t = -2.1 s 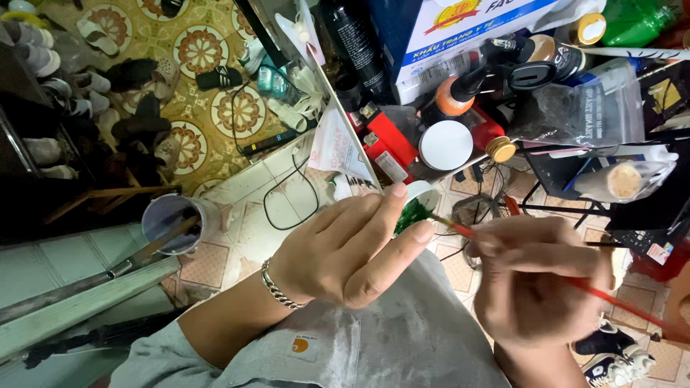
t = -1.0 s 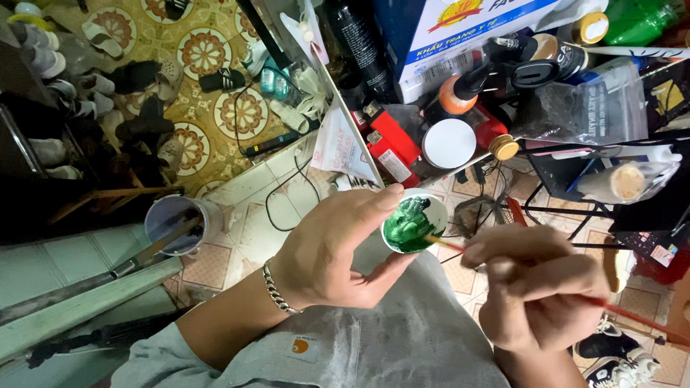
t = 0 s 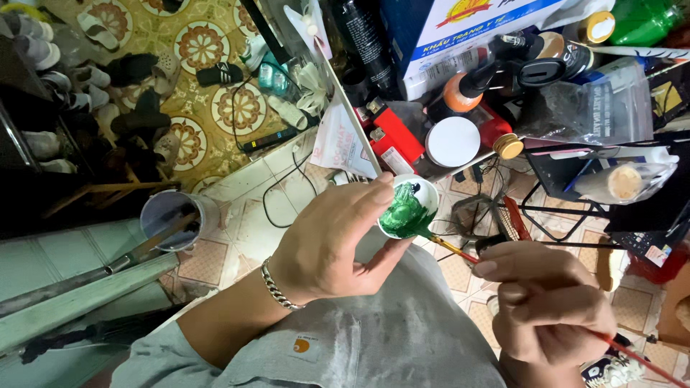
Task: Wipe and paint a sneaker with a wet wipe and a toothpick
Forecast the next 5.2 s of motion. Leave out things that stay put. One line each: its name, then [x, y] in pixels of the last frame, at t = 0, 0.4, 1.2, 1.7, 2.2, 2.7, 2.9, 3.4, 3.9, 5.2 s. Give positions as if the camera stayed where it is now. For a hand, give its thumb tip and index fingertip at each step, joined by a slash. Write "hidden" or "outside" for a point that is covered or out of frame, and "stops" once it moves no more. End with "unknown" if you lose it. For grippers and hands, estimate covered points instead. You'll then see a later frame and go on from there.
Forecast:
small white cup of green paint: [408, 207] [411, 206] [402, 199] [396, 182] [399, 156] [392, 170] stops
red-handled paintbrush: [544, 303] [559, 269] [544, 287] [576, 272] [616, 243] [632, 243] hidden hidden hidden hidden
left hand: [409, 229]/[381, 194] [413, 235]/[386, 184] [408, 223]/[354, 175] [406, 208]/[349, 163] [416, 188]/[356, 114] [428, 223]/[397, 206] [436, 295]/[460, 310] [525, 281]/[533, 278] [562, 263]/[547, 236] [257, 235]/[274, 195]
right hand: [516, 295]/[526, 310] [507, 245]/[551, 274] [500, 272]/[531, 293] [560, 266]/[586, 285] [608, 242]/[641, 241] [630, 238]/[651, 234] [616, 236]/[621, 234] [533, 237]/[525, 232] [517, 185]/[533, 189] outside/[679, 161]

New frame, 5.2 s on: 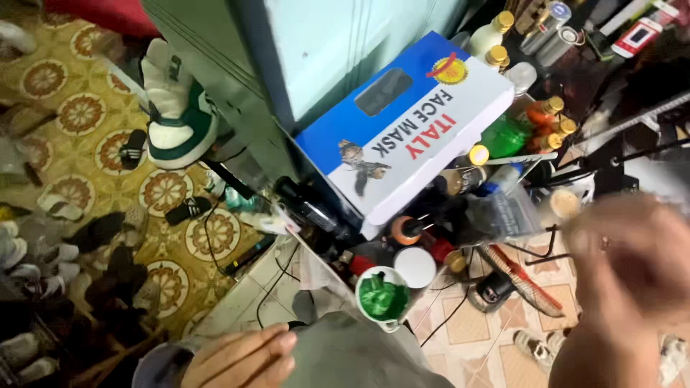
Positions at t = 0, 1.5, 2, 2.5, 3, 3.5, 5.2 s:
green and white sneaker: [176, 110] [203, 137] [206, 178] [210, 231] [216, 300] [257, 355] [107, 195]
wooden toothpick: hidden [436, 340] [421, 318] [418, 307] [456, 331] outside hidden
left hand: outside/[294, 354] [198, 91]/[202, 89] unknown
right hand: [579, 228]/[575, 233] [456, 352]/[461, 355] [444, 324]/[457, 338] [437, 311]/[452, 329] [474, 341]/[477, 348] outside unknown

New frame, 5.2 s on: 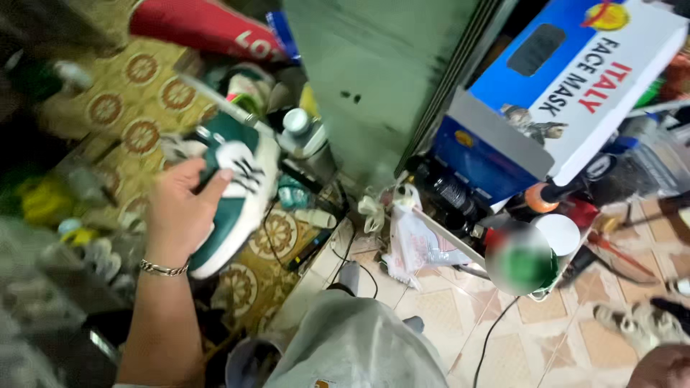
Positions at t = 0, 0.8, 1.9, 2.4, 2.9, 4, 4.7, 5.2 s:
green and white sneaker: [234, 189] hidden [304, 126] [304, 126] hidden hidden hidden hidden
left hand: [224, 175]/[226, 176] [314, 187]/[296, 177] outside unknown

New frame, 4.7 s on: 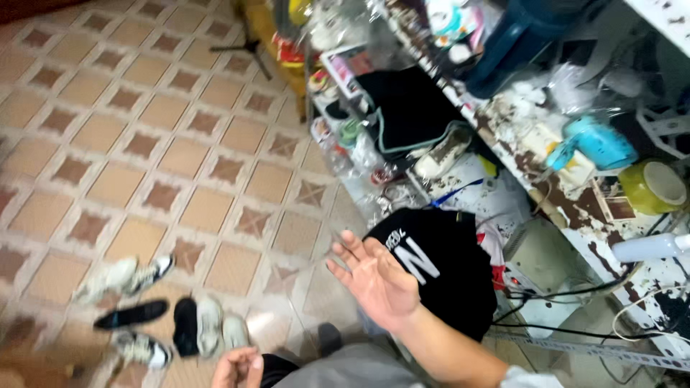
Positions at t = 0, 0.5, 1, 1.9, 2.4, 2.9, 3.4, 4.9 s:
wooden toothpick: [379, 354] [387, 199] [441, 205] [358, 261] [267, 321] outside outside outside
white wet wipe: hidden hidden hidden [554, 112] [347, 280] outside outside outside
left hand: [259, 354]/[258, 350] [283, 206]/[286, 205] [415, 116]/[430, 118] [514, 121]/[536, 120] [325, 267]/[367, 282] [320, 386]/outside outside outside
right hand: [377, 259]/[376, 257] [398, 199]/[392, 196] [444, 210]/[441, 204] [316, 254]/[319, 250] [264, 327]/[270, 327] outside outside outside

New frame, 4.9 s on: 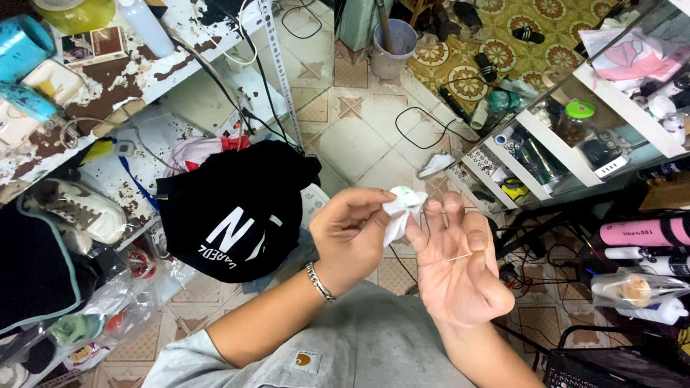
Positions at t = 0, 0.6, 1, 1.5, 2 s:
wooden toothpick: [461, 255] [488, 244] [440, 227] [445, 172] hidden
white wet wipe: [402, 212] [401, 210] [378, 197] [361, 152] [446, 108]
left hand: [394, 205]/[386, 199] [396, 227]/[379, 195] [378, 194]/[368, 175] [358, 150]/[348, 129] [442, 121]/[445, 106]
right hand: [471, 255]/[473, 249] [494, 241]/[486, 238] [448, 222]/[443, 220] [451, 175]/[444, 176] [496, 120]/[496, 113]

